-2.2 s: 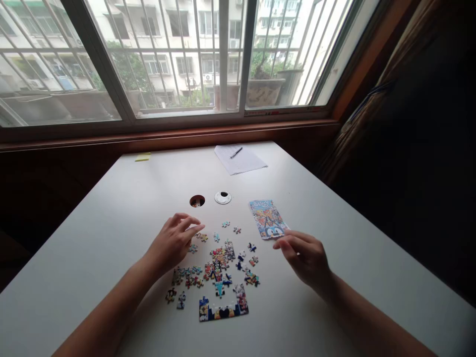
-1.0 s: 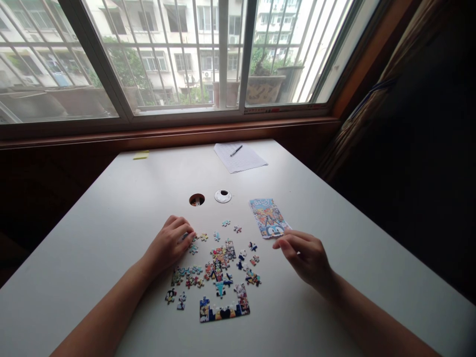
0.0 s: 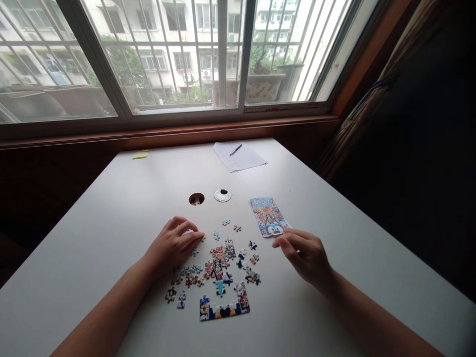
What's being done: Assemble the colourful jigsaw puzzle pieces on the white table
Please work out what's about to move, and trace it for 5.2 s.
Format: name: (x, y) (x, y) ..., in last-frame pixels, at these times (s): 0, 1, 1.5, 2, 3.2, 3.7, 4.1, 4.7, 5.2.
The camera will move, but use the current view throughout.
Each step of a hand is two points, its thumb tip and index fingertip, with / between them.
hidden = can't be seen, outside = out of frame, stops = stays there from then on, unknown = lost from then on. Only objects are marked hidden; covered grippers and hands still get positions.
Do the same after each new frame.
yellow patterned jigsaw piece: (202, 237) (198, 241) (201, 243) (204, 242) (205, 244) (206, 249) (206, 251) stops
left hand: (196, 241)/(205, 236) (193, 239)/(195, 239) (198, 243)/(200, 242) (201, 245)/(200, 242) (202, 246)/(202, 244) (202, 251)/(203, 248) (202, 253)/(203, 250) (203, 256)/(206, 250) (205, 256)/(207, 251)

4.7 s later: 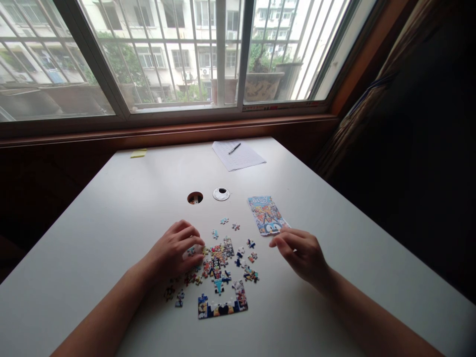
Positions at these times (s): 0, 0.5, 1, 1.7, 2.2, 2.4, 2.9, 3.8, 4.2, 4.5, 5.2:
left hand: (201, 254)/(204, 248) (204, 254)/(205, 250) (203, 253)/(205, 248) (203, 253)/(203, 248) (201, 254)/(205, 243) (202, 253)/(205, 245) (201, 253)/(204, 247) (201, 251)/(203, 248) (201, 251)/(203, 247) (201, 250)/(203, 246) (204, 244)/(205, 239)

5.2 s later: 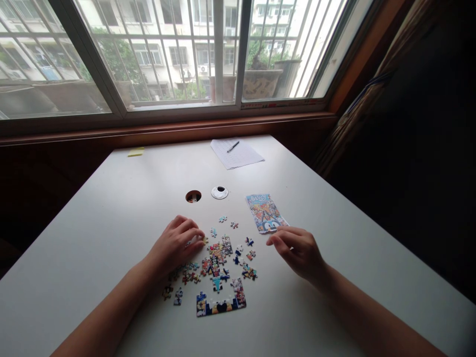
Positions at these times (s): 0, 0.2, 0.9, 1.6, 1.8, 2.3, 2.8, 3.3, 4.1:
left hand: (202, 243)/(204, 237) (202, 242)/(204, 237) (187, 225)/(192, 223) (151, 200)/(156, 200) (140, 197)/(146, 196) (134, 194)/(136, 198) (138, 231)/(140, 229) (133, 234)/(136, 230) (159, 257)/(163, 253)
right hand: (275, 239)/(272, 249) (275, 238)/(272, 249) (275, 238)/(271, 249) (277, 235)/(272, 246) (279, 234)/(274, 245) (278, 232)/(274, 244) (278, 228)/(274, 239) (280, 221)/(275, 233) (282, 218)/(276, 231)

